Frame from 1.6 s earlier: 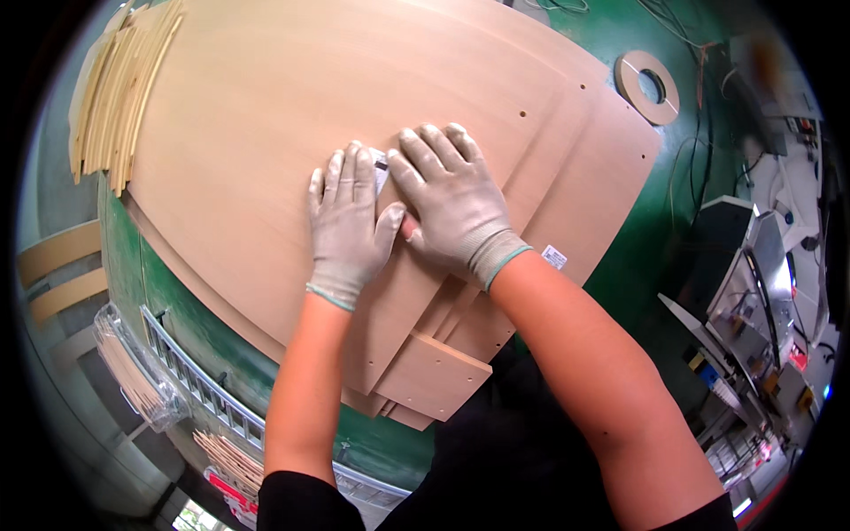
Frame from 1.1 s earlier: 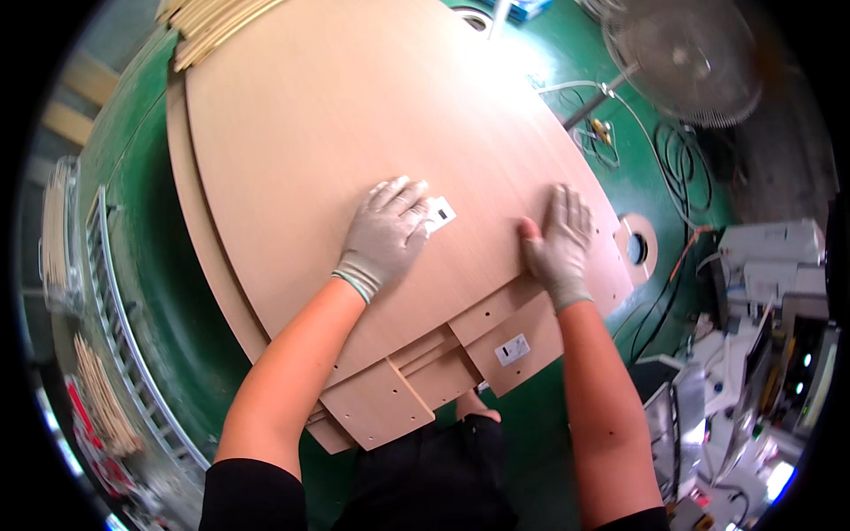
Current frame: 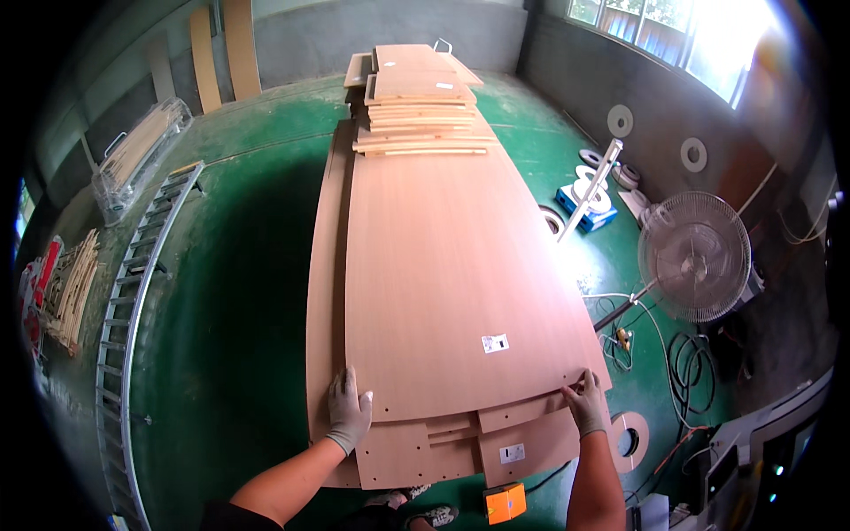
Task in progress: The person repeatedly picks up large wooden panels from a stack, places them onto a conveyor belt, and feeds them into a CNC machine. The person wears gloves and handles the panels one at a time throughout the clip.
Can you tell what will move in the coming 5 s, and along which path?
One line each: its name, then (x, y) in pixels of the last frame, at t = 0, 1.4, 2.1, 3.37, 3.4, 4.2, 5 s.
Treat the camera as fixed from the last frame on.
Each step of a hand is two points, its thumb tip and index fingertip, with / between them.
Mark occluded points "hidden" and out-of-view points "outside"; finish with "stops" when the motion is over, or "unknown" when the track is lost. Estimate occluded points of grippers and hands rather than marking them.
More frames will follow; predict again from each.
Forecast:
large long wooden panel: (445, 246) (430, 242) (432, 252) (439, 277) (439, 282) (422, 253) (422, 253)
stack of small wooden panels: (420, 119) (420, 119) (420, 119) (420, 119) (420, 119) (420, 119) (417, 155)
left hand: (368, 395)/(348, 368) (337, 362)/(325, 373) (339, 401)/(333, 412) (312, 426)/(310, 436) (313, 431)/(310, 441) (366, 236)/(346, 224) (342, 161)/(334, 173)
right hand: (561, 392)/(583, 372) (552, 382)/(571, 381) (565, 409)/(577, 407) (554, 438)/(549, 452) (554, 442)/(550, 457) (487, 247)/(504, 240) (498, 161)/(499, 168)

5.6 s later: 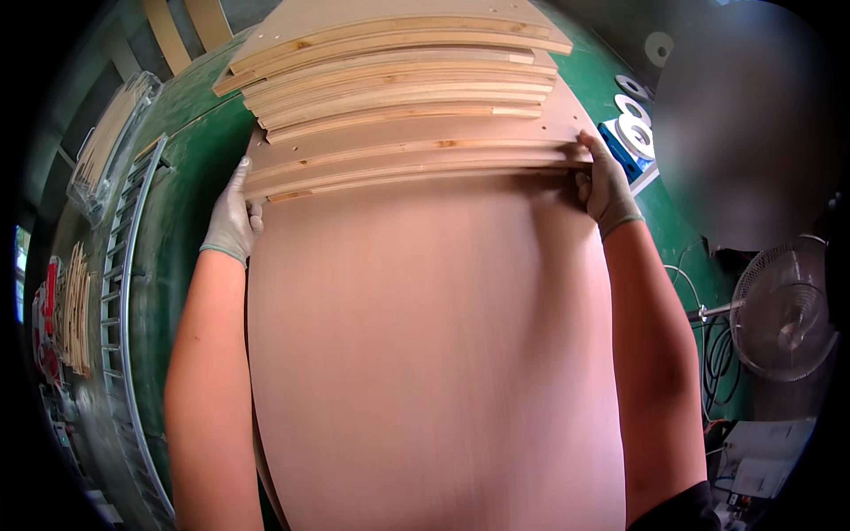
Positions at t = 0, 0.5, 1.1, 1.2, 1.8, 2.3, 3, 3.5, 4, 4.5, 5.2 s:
stack of small wooden panels: (409, 106) (395, 144) (428, 438) (432, 471) (448, 508) outside outside stops
square wooden panel with drilled holes: (398, 13) (381, 25) (388, 353) (410, 435) (455, 512) outside hidden hidden hidden hidden hidden
left hand: (248, 155)/(254, 174) (239, 200)/(251, 220) (245, 446)/(266, 447) (257, 473)/(278, 468) (271, 489)/(284, 474) (269, 505)/(280, 488) outside/(289, 512) outside/(258, 521) outside/(291, 517) (351, 502)/(386, 479) (344, 467)/(390, 475)
right hand: (586, 130)/(581, 141) (610, 203)/(602, 214) (639, 425)/(629, 428) (635, 445)/(626, 444) (628, 469)/(622, 459) (626, 481)/(617, 472) outside outside unknown

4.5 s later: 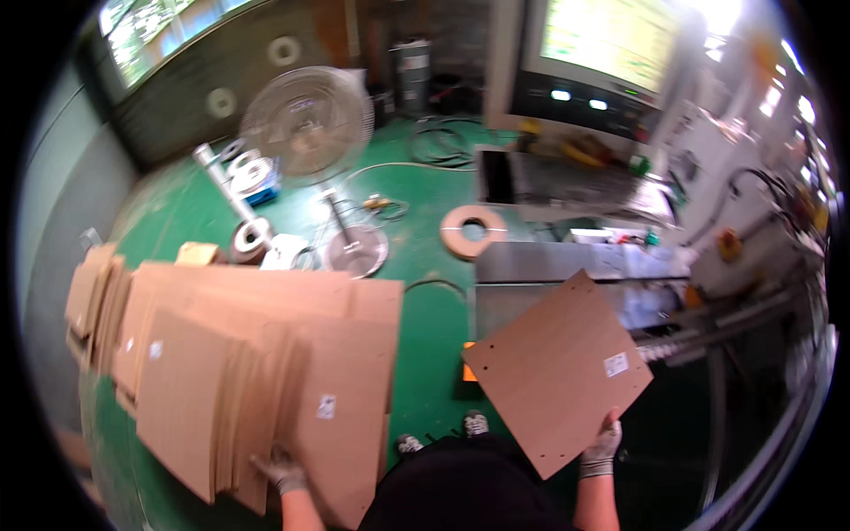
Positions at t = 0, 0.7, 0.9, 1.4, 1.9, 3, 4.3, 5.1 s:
square wooden panel with drilled holes: (559, 372) (692, 323) (739, 300) (709, 297) (700, 318) hidden hidden (795, 298)
plain wooden panel with corner label: (183, 396) (183, 396) (183, 396) (183, 396) (183, 396) (183, 396) (446, 343) (571, 360)
left hand: (250, 455)/(270, 442) (239, 448)/(265, 437) (245, 440)/(271, 433) (255, 434)/(275, 428) (255, 431)/(270, 428) (272, 460)/(278, 456) (265, 467)/(273, 459) (253, 434)/(274, 436)
right hand: (616, 409)/(600, 395) (629, 386)/(618, 371) (594, 391)/(581, 383) (643, 380)/(632, 372) (693, 376)/(687, 365) (305, 409)/(313, 412) (510, 365)/(495, 355) (616, 408)/(604, 393)

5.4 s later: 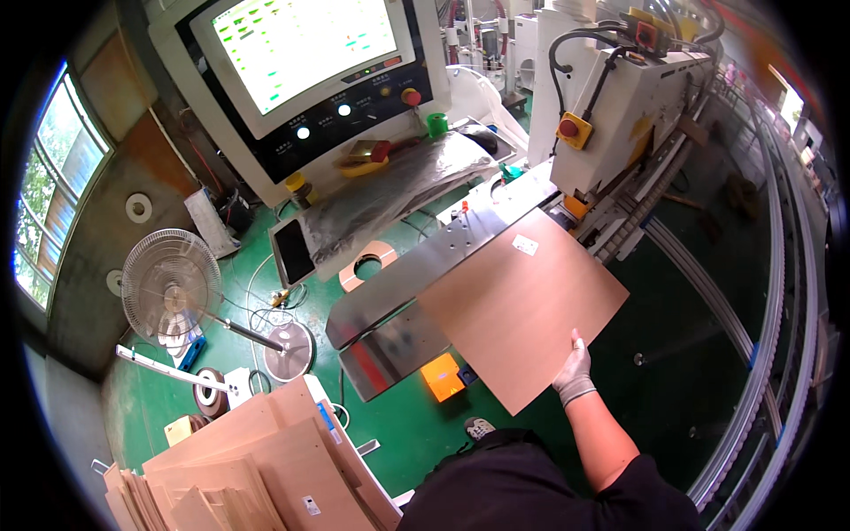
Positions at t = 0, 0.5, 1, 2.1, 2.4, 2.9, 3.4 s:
plain wooden panel with corner label: (523, 308) (531, 301) (569, 266) hidden hidden hidden hidden
small drilled wooden panel with center label: (194, 512) (194, 512) (194, 512) (194, 512) (194, 512) outside outside
left hand: outside outside outside outside outside outside outside/(364, 527)
right hand: (574, 330)/(555, 327) (533, 372)/(525, 368) (596, 315)/(581, 310) (490, 328)/(493, 325) (470, 329)/(484, 322) (371, 461)/(371, 461) (310, 522)/(315, 526)

